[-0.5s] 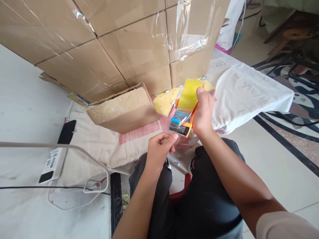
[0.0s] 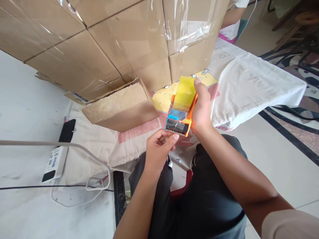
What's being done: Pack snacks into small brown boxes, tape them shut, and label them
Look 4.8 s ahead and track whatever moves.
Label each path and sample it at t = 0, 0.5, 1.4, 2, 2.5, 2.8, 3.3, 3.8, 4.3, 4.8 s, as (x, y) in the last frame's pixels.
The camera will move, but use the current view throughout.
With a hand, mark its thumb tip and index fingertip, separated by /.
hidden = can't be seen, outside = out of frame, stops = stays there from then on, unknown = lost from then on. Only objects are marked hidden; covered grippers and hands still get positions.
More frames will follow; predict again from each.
orange and blue tape dispenser with yellow roll: (182, 106) (180, 108) (182, 109) (178, 114) (178, 113) (179, 113) (180, 110) (199, 82) (203, 85) (203, 85)
strip of clear tape: hidden hidden hidden hidden hidden hidden (173, 139) (182, 141) (165, 115) (157, 119)
left hand: (178, 134)/(174, 139) (176, 135)/(171, 141) (174, 136)/(171, 145) (174, 136)/(172, 146) (168, 134)/(172, 145) (165, 134)/(173, 143) (175, 136)/(174, 142) (181, 137)/(181, 136) (162, 131)/(159, 122) (157, 125)/(158, 122)
right hand: (195, 76)/(178, 93) (185, 84)/(175, 95) (186, 79)/(175, 93) (182, 86)/(174, 97) (183, 86)/(177, 94) (184, 86)/(180, 92) (188, 80)/(182, 91) (201, 69)/(195, 74) (173, 86)/(178, 87) (152, 101)/(156, 104)

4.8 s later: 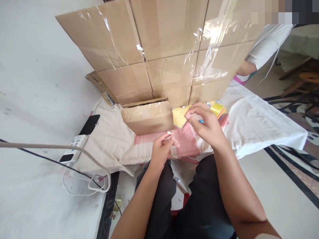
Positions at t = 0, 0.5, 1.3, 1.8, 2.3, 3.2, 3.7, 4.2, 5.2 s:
orange and blue tape dispenser with yellow roll: (216, 112) (216, 112) (216, 112) (216, 112) (229, 112) (243, 115) stops
strip of clear tape: (178, 131) (167, 130) (157, 104) hidden hidden hidden hidden hidden hidden
left hand: (177, 136)/(175, 134) (170, 135)/(161, 128) (152, 115)/(154, 101) (153, 118)/(164, 112) (155, 117)/(165, 112) (156, 116)/(165, 112) (155, 117)/(165, 112) (155, 116)/(166, 112) (151, 117)/(161, 116)
right hand: (182, 117)/(183, 120) (172, 124)/(172, 127) (161, 101)/(164, 105) (187, 100)/(200, 87) (229, 109)/(241, 98) (205, 113)/(202, 110) (215, 105)/(214, 103) unknown

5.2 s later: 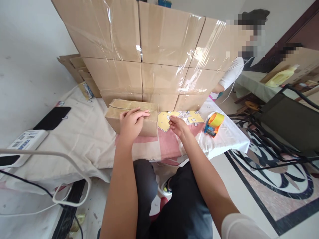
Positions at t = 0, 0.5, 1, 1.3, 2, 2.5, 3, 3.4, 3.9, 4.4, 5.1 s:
small white label sticker: (169, 119) (158, 122) (156, 123) (156, 127) (155, 128) (156, 123) stops
right hand: (168, 118)/(171, 117) (156, 122)/(159, 120) (155, 122)/(160, 121) (156, 127)/(158, 126) (159, 132)/(156, 131) (158, 123)/(158, 124) (158, 124)/(157, 124) (158, 127)/(153, 123) (160, 126)/(156, 120) (159, 128)/(156, 118) (160, 126)/(156, 123)

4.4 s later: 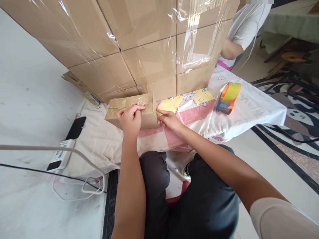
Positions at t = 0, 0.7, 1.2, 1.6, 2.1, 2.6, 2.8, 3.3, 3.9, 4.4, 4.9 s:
small brown cardboard box: (132, 112) (133, 111) (134, 111) (131, 113) (133, 110) (288, 71) (270, 84) (258, 77) (246, 70) stops
small white label sticker: (157, 114) (158, 113) (159, 116) hidden hidden hidden hidden hidden (252, 84) stops
left hand: (137, 111)/(145, 110) (137, 112)/(145, 110) (137, 112)/(145, 111) (134, 112)/(142, 113) (135, 113)/(144, 112) (165, 117)/(174, 118) (169, 118)/(178, 119) (167, 119)/(176, 121) (167, 129)/(174, 131) (110, 114)/(114, 114) (81, 102)/(80, 103)
right hand: (160, 119)/(157, 109) (161, 116)/(157, 114) (160, 121)/(156, 117) (155, 130)/(156, 102) (159, 122)/(168, 89) (269, 97)/outside (252, 104)/(308, 94) unknown

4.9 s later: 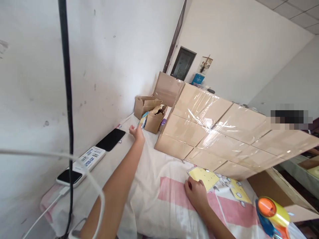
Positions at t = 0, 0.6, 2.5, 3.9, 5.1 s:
small brown cardboard box: (155, 119) (154, 120) (206, 187) (256, 233) (214, 202)
yellow and blue snack packet: (144, 120) (144, 119) (167, 155) (241, 187) (194, 184)
left hand: (139, 126)/(135, 125) (147, 129)/(146, 125) (157, 154)/(157, 161) outside/(215, 233) (202, 196)/(199, 189)
right hand: (187, 183)/(189, 190) (169, 177)/(168, 178) (168, 211)/(166, 216) (277, 214)/(277, 205) (217, 187)/(214, 169)

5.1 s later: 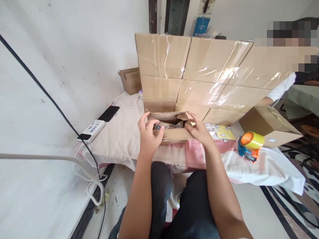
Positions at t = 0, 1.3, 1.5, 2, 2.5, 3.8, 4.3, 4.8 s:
small brown cardboard box: (170, 129) (171, 128) (171, 126) (172, 125) (177, 128) (188, 133) (185, 134) (182, 129)
left hand: (163, 127)/(161, 124) (147, 124)/(145, 116) (149, 124)/(147, 116) (153, 127)/(150, 118) (155, 131)/(156, 121) (166, 128)/(165, 118) (167, 124)/(161, 116) (169, 121)/(167, 114)
right hand: (187, 125)/(187, 113) (188, 119)/(181, 122) (190, 117)/(182, 111) (188, 116)/(187, 106) (188, 118)/(191, 107) (216, 121)/(204, 125) (206, 128)/(203, 123) (228, 127)/(230, 123)

